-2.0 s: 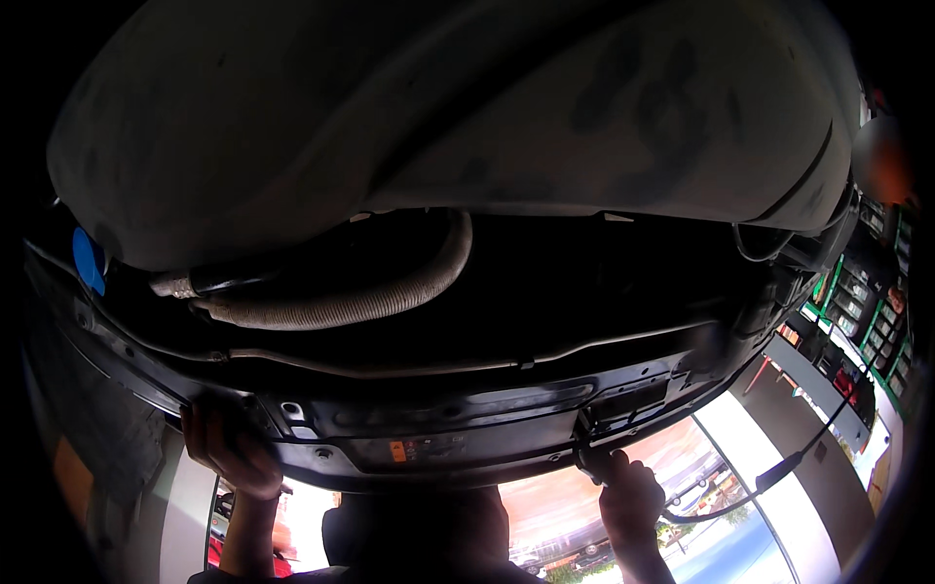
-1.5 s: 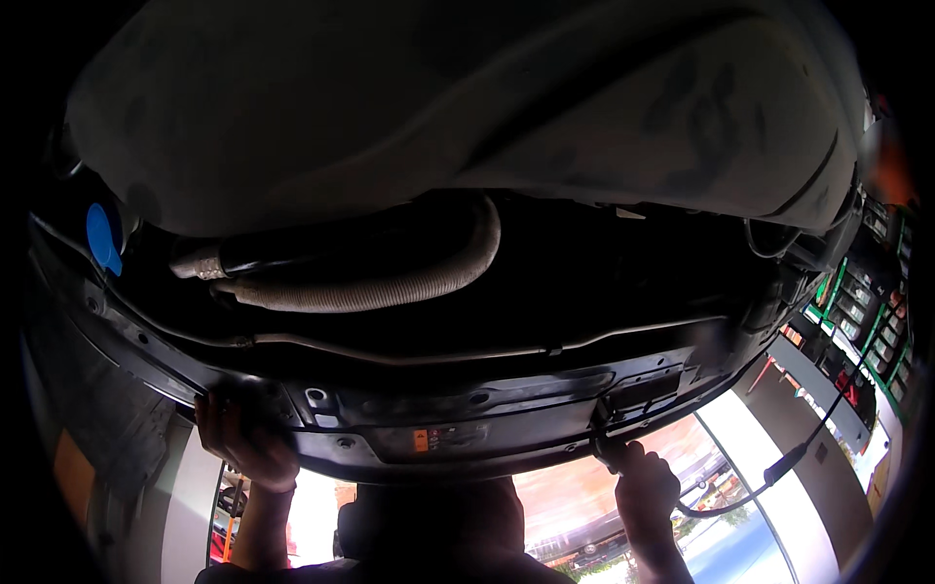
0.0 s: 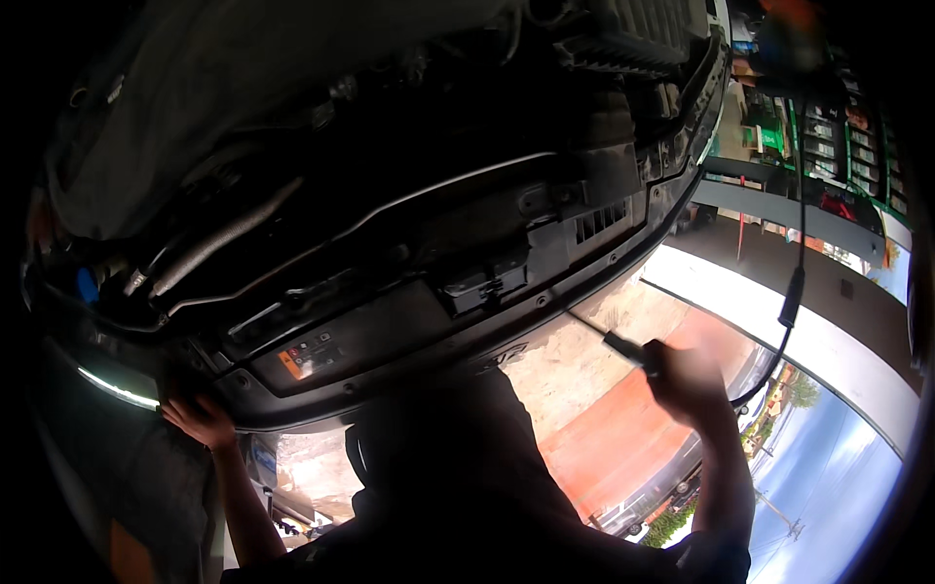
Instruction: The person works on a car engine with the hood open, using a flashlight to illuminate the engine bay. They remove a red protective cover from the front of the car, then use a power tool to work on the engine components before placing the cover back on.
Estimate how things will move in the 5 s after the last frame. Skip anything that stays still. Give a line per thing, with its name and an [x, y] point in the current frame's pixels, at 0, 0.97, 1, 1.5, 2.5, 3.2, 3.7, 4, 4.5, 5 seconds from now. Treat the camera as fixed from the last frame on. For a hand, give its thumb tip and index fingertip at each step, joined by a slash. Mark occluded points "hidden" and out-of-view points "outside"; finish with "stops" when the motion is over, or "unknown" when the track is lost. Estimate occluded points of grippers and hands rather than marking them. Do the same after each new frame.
teal air blow gun with hose: [636, 353] [587, 315] [587, 315] [579, 263] [563, 264] [571, 293] [570, 300] [571, 301] [573, 300] [568, 294]
left hand: [195, 385]/[173, 373] [213, 321]/[191, 302] [214, 320]/[192, 302] [229, 318]/[203, 299] [241, 329]/[209, 307] [237, 339]/[209, 313] stops
right hand: [655, 367]/[650, 361] [618, 318]/[606, 315] [616, 317]/[605, 314] [615, 255]/[607, 254] [586, 252]/[586, 252] [582, 309]/[584, 261] [594, 299]/[597, 292] [595, 305]/[596, 292] [597, 306]/[597, 292] [592, 296]/[597, 292]

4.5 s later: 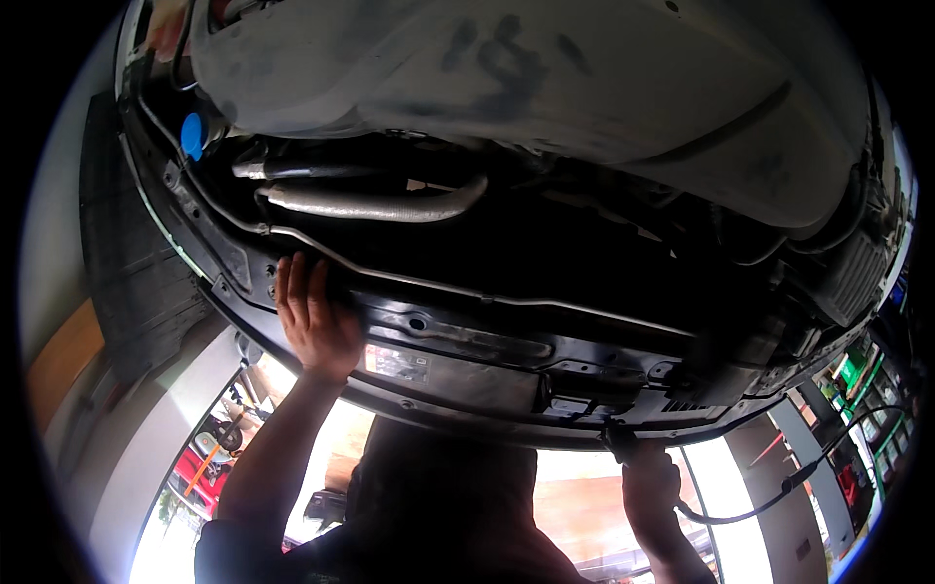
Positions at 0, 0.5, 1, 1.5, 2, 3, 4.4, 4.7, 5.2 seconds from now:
teal air blow gun with hose: [621, 441] [622, 435] [618, 444] [617, 445] [624, 440] [637, 411] [610, 490] [587, 449] [594, 398]
left hand: [335, 297]/[318, 257] [334, 293]/[321, 253] [334, 297]/[315, 257] [335, 299]/[315, 259] [340, 294]/[322, 255] [368, 281]/[341, 242] [350, 271]/[326, 235] [359, 267]/[334, 230] [370, 267]/[342, 228]
right hand: [633, 458]/[643, 450] [637, 449]/[643, 451] [635, 459]/[641, 454] [627, 462]/[639, 454] [639, 456]/[642, 454] [641, 429]/[653, 418] [649, 502]/[647, 492] [620, 461]/[618, 449] [627, 408]/[625, 389]

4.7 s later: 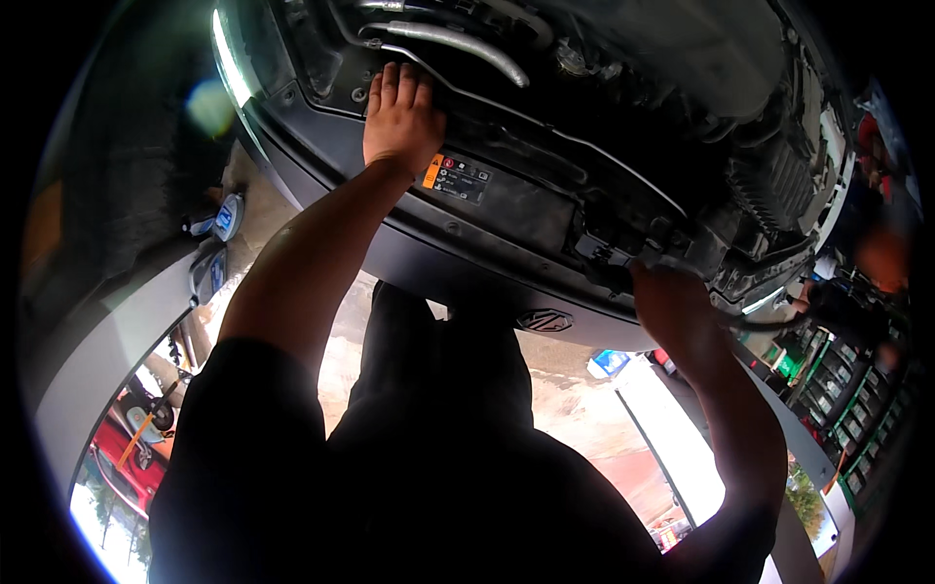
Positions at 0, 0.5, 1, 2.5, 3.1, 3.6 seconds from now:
teal air blow gun with hose: [619, 279] [612, 248] [615, 266] [654, 399] [509, 363] [584, 340]
left hand: [435, 105]/[429, 69] [448, 105]/[437, 69] [440, 102]/[427, 69] [426, 95]/[417, 67] [441, 277]/[458, 265] [485, 316]/[498, 315]
right hand: [650, 284]/[647, 273] [643, 248]/[637, 238] [645, 272]/[638, 261] [642, 421]/[656, 402] [522, 372]/[525, 369] [589, 353]/[595, 349]

